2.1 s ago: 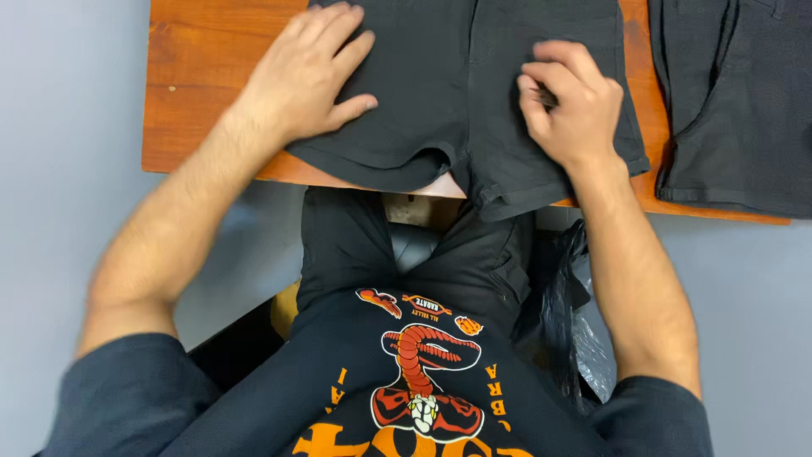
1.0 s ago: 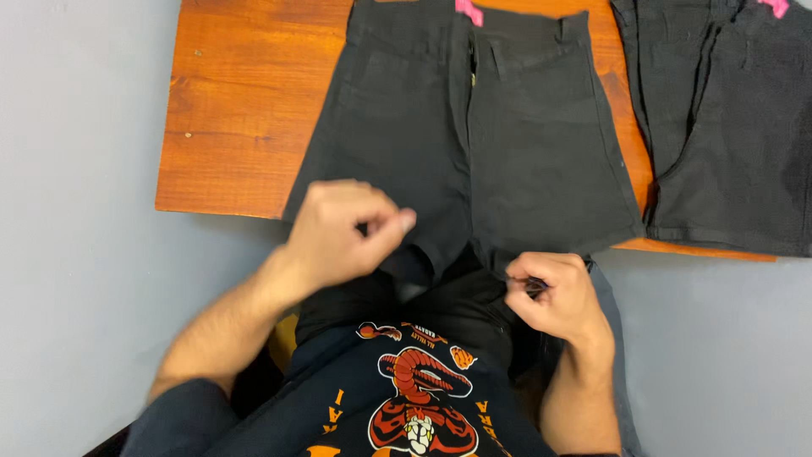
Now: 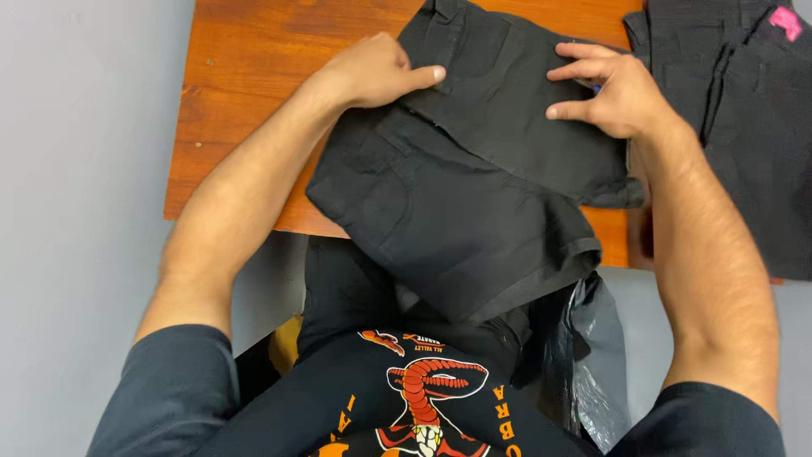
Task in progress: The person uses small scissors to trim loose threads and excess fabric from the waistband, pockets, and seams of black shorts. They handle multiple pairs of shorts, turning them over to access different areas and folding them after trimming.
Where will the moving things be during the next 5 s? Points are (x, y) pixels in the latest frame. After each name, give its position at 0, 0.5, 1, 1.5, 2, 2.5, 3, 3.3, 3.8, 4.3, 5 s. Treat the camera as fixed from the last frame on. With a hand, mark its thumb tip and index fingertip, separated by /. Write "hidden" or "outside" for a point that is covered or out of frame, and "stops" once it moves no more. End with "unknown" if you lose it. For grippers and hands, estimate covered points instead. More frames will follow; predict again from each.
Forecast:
black shorts with pink label: (488, 163) (490, 164) (469, 150) (474, 168) (485, 176) (479, 168) (501, 114) (499, 118) (503, 121) (500, 122) (507, 137)
blue-handled thread snips: (593, 86) (508, 88) (507, 105) (495, 122) (475, 133) (478, 133) (479, 164) (480, 166) (478, 168) (476, 164) (471, 166)
left hand: (445, 77)/(392, 92) (433, 90)/(430, 84) (437, 103)/(427, 90) (431, 124)/(435, 75) (446, 105)/(459, 88) (447, 97)/(446, 103) (451, 109)/(450, 107) (448, 105)/(452, 113) (452, 109)/(452, 113) (454, 111)/(454, 112) (456, 109)/(458, 107)
right hand: (553, 114)/(552, 77) (475, 87)/(470, 78) (482, 89)/(483, 95) (448, 126)/(461, 97) (451, 104)/(453, 100) (450, 108)/(457, 92) (479, 132)/(465, 164) (476, 134)/(469, 165) (473, 136)/(470, 166) (471, 128)/(465, 159) (484, 127)/(458, 159)

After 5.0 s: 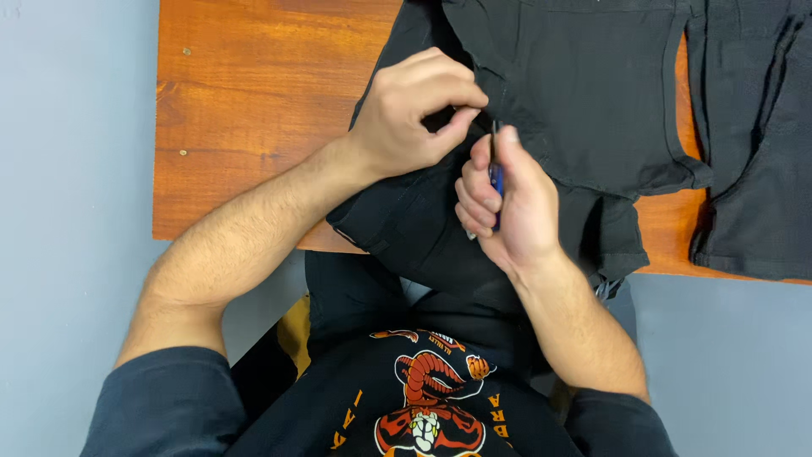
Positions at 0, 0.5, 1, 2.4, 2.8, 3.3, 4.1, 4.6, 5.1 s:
black shorts with pink label: (539, 137) (536, 160) (533, 163) (531, 168) (526, 166) (528, 168) (496, 164) (472, 203) (479, 202)
blue-handled thread snips: (496, 171) (480, 187) (476, 189) (473, 185) (473, 186) (475, 186) (544, 113) (520, 129) (561, 87)
left hand: (478, 102)/(481, 101) (468, 141)/(464, 129) (471, 139)/(464, 128) (474, 143)/(465, 132) (472, 147)/(463, 138) (473, 147)/(465, 142) (458, 79)/(457, 58) (466, 117)/(477, 82) (474, 155)/(491, 75)
right hand: (512, 125)/(480, 163) (491, 169)/(465, 190) (485, 168)/(461, 189) (478, 165)/(462, 189) (481, 168)/(462, 191) (477, 167)/(468, 194) (501, 109)/(522, 118) (456, 135)/(494, 129) (497, 112)/(495, 94)

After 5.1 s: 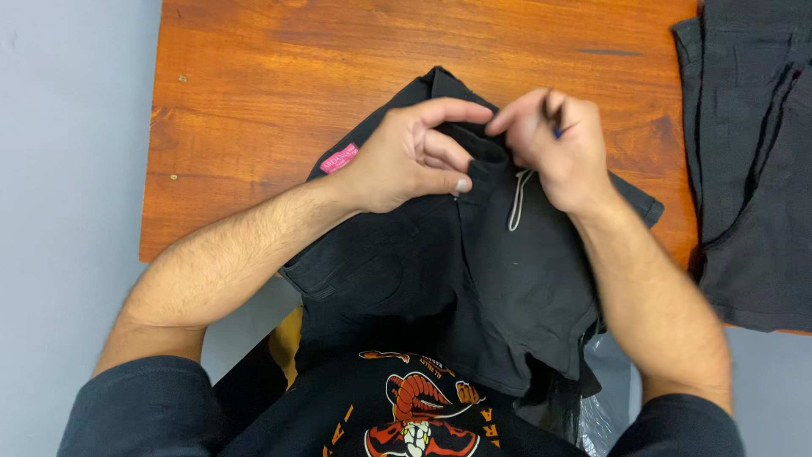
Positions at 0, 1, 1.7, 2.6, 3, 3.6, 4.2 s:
blue-handled thread snips: (556, 127) (520, 139) (548, 168) (527, 196) (519, 198) (504, 200) (499, 200)
left hand: (466, 188)/(486, 110) (481, 189)/(474, 190) (479, 190)/(477, 190) (484, 204)/(487, 201) (484, 207)/(481, 208) (486, 213)/(456, 215) (486, 211)/(460, 212)
right hand: (490, 147)/(490, 128) (484, 149)/(490, 154) (545, 171)/(537, 166) (534, 200)/(516, 211) (523, 201)/(513, 215) (505, 198)/(508, 237) (503, 201)/(533, 230)

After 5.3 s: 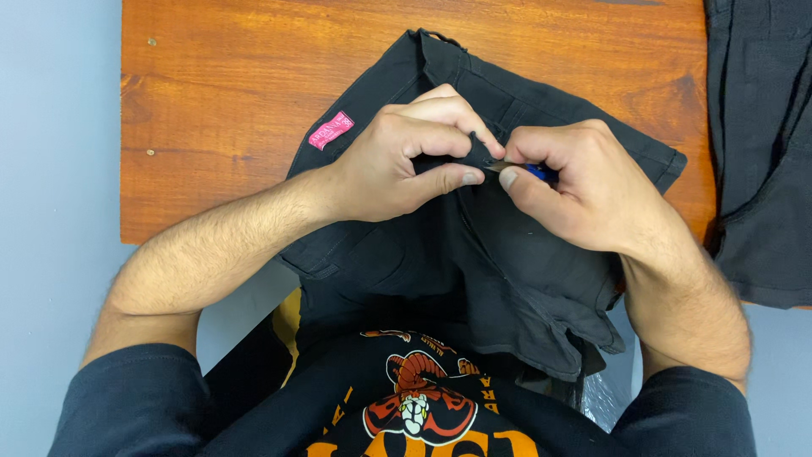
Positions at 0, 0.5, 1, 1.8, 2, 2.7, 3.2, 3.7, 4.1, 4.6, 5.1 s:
black shorts with pink label: (477, 218) (478, 219) (475, 221) (474, 214) (473, 211) (473, 210) (473, 207) (474, 209) (474, 208) (470, 212) (466, 201)
blue-handled thread snips: (523, 170) (523, 172) (537, 163) (534, 158) (541, 165) (546, 158) (515, 154) (514, 159) (533, 160) (508, 164) (487, 202)
left hand: (485, 177)/(473, 180) (486, 180)/(470, 182) (482, 176)/(488, 175) (469, 136)/(458, 149) (472, 137)/(462, 150) (469, 137)/(479, 141) (465, 135)/(479, 138) (473, 147)/(482, 154) (474, 147)/(482, 156) (469, 129)/(446, 148) (464, 115)/(479, 124)
right hand: (505, 172)/(525, 188) (504, 174)/(528, 193) (519, 168)/(536, 174) (488, 135)/(492, 134) (477, 141)/(488, 138) (495, 153)/(501, 143) (496, 158)/(499, 151) (497, 157)/(500, 166) (517, 158)/(510, 154) (447, 161)/(487, 151) (461, 151)/(467, 159)

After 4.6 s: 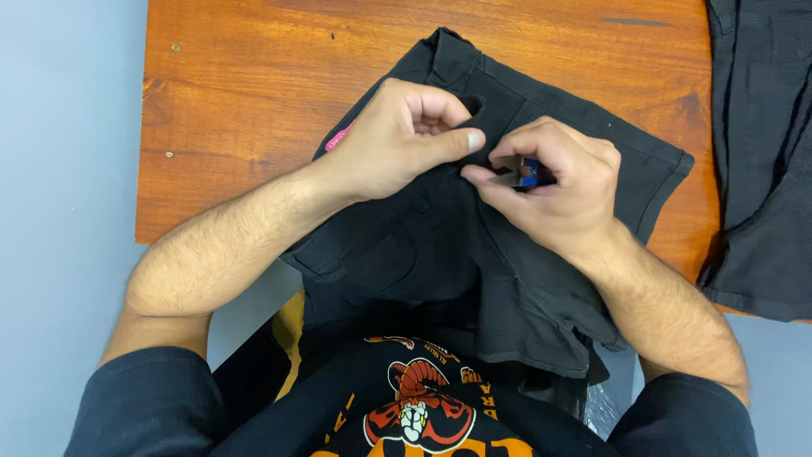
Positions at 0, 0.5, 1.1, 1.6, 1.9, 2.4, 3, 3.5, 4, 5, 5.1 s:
black shorts with pink label: (482, 218) (479, 208) (474, 214) (468, 213) (468, 214) (469, 215) (470, 217) (472, 218) (468, 223) (443, 204) (448, 200)
blue-handled thread snips: (520, 173) (500, 209) (517, 186) (502, 168) (505, 169) (503, 170) (497, 170) (541, 161) (571, 129) (572, 139) (593, 138)
left hand: (483, 137)/(460, 155) (479, 124)/(494, 133) (474, 124)/(491, 132) (486, 150)/(495, 165) (486, 157)/(493, 165) (487, 157)/(492, 167) (486, 159)/(490, 167) (487, 145)/(488, 160) (479, 141)/(468, 118) (306, 100)/(260, 39) (312, 113)/(264, 68)
right hand: (460, 168)/(500, 159) (476, 158)/(481, 166) (478, 192)/(493, 157) (507, 163)/(516, 156) (512, 165)/(521, 159) (512, 162)/(518, 161) (509, 160)/(514, 164) (529, 158)/(543, 144) (525, 115)/(531, 91) (555, 147)/(579, 123) (570, 140)/(613, 108)

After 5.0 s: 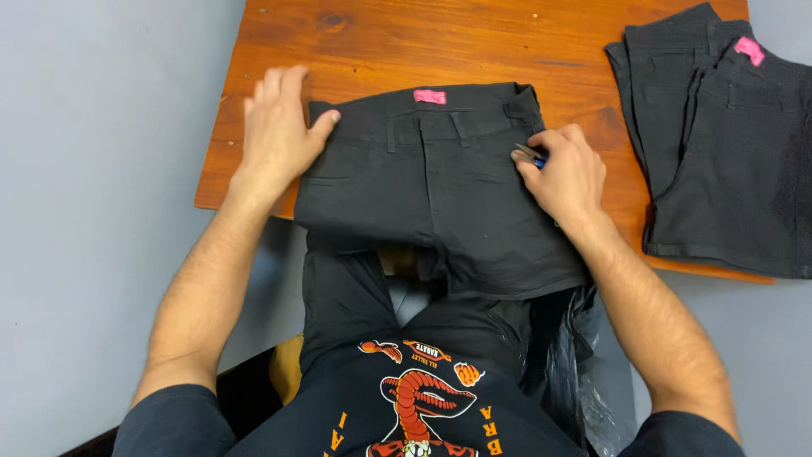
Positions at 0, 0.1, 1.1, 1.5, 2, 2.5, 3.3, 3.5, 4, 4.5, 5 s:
black shorts with pink label: (434, 190) (438, 191) (452, 208) (450, 199) (461, 199) (470, 115) (464, 140) stops
blue-handled thread snips: (532, 156) (547, 156) (560, 180) (567, 175) (592, 165) (663, 81) (555, 186) (555, 186) (499, 136) stops
left hand: (334, 123)/(308, 81) (337, 135)/(306, 104) (504, 66)/(498, 19) (279, 42)/(253, 12) (380, 144)/(359, 119) unknown
right hand: (520, 163)/(535, 145) (531, 158)/(559, 134) (547, 182)/(572, 175) (555, 180)/(579, 177) (568, 158)/(576, 148) (643, 63)/(640, 55) (544, 179)/(561, 150) (541, 179)/(559, 151) (500, 135)/(500, 130) stops

